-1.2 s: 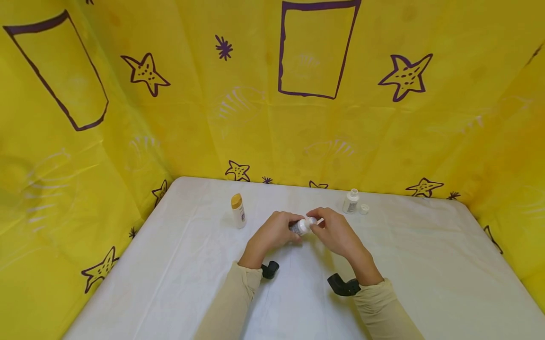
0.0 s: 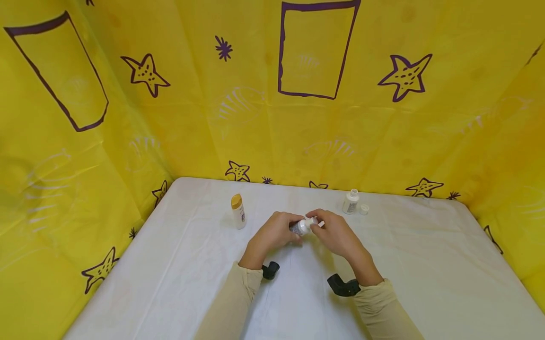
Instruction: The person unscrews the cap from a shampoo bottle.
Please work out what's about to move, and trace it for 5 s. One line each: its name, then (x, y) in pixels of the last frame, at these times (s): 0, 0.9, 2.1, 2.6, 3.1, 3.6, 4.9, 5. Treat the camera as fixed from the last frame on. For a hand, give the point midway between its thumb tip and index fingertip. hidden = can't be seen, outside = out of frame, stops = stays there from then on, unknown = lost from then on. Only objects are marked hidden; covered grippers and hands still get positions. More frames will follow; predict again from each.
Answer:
small white bottle with grey label: (300, 228) (299, 228) (322, 208) (353, 204) (356, 213) (353, 216) (349, 220) (349, 220)
small translucent white cap: (312, 222) (312, 220) (360, 206) (380, 210) (371, 218) (366, 224) hidden hidden
left hand: (303, 235) (303, 235) (326, 213) (356, 209) (358, 217) (354, 219) (324, 212) (318, 210)
right hand: (307, 223) (308, 227) (358, 206) (375, 210) (369, 222) (364, 228) (363, 195) (355, 193)

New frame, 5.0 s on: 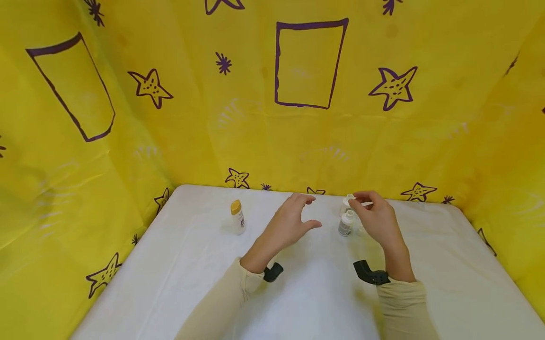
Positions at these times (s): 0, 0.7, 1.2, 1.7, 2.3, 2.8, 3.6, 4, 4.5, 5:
cream shampoo bottle: (238, 221) (238, 221) (238, 221) (236, 216) (242, 216) (252, 217) (287, 229) (291, 232) stops
yellow bottle cap: (236, 206) (236, 206) (236, 206) (236, 205) (244, 205) (259, 207) (298, 219) (302, 222) stops
left hand: (315, 213) (259, 196) (238, 198) (235, 207) (239, 223) (255, 218) (290, 230) (295, 236) stops
right hand: (350, 197) (287, 204) (257, 207) (241, 207) (239, 208) (257, 210) (291, 223) (296, 227) stops

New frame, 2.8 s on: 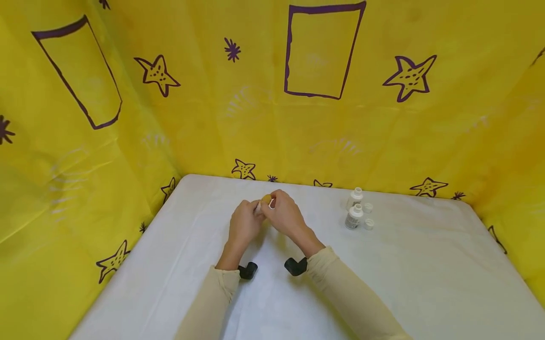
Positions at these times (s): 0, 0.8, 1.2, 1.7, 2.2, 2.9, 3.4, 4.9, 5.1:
cream shampoo bottle: (259, 209) (294, 222) (298, 225) stops
yellow bottle cap: (267, 199) (306, 213) (310, 215) (311, 217) (311, 217) (309, 217) (309, 216) (310, 220) (310, 220)
left hand: (261, 210) (297, 223) (302, 230) (304, 232) (304, 233) (302, 231) stops
right hand: (264, 202) (299, 216) (304, 221) (305, 221) (305, 223) (304, 223) (302, 220) (306, 221) (305, 222)

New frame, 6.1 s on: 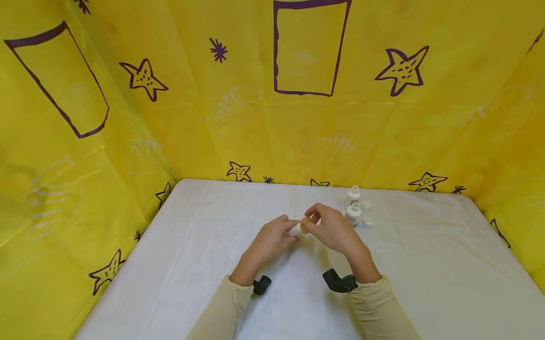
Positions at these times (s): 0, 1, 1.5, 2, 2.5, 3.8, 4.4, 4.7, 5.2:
cream shampoo bottle: (295, 230) (297, 231) (296, 231) (294, 230) (297, 232) (301, 230) (332, 221) (346, 224) (353, 230)
yellow bottle cap: (306, 225) (306, 226) (308, 224) (305, 224) (308, 227) (326, 213) (381, 209) (390, 218) (388, 226)
left hand: (298, 236) (299, 236) (299, 236) (298, 236) (299, 237) (301, 234) (335, 225) (350, 227) (357, 234)
right hand: (303, 221) (306, 220) (303, 225) (301, 223) (305, 225) (323, 214) (376, 208) (382, 220) (382, 230)

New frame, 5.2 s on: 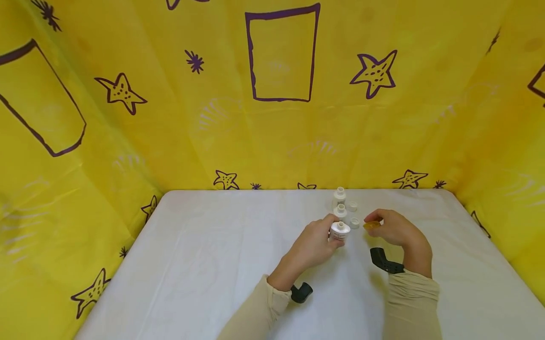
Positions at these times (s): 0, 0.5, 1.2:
yellow bottle cap: (371, 225) (361, 233) (355, 239)
right hand: (366, 229) (359, 241) (353, 245)

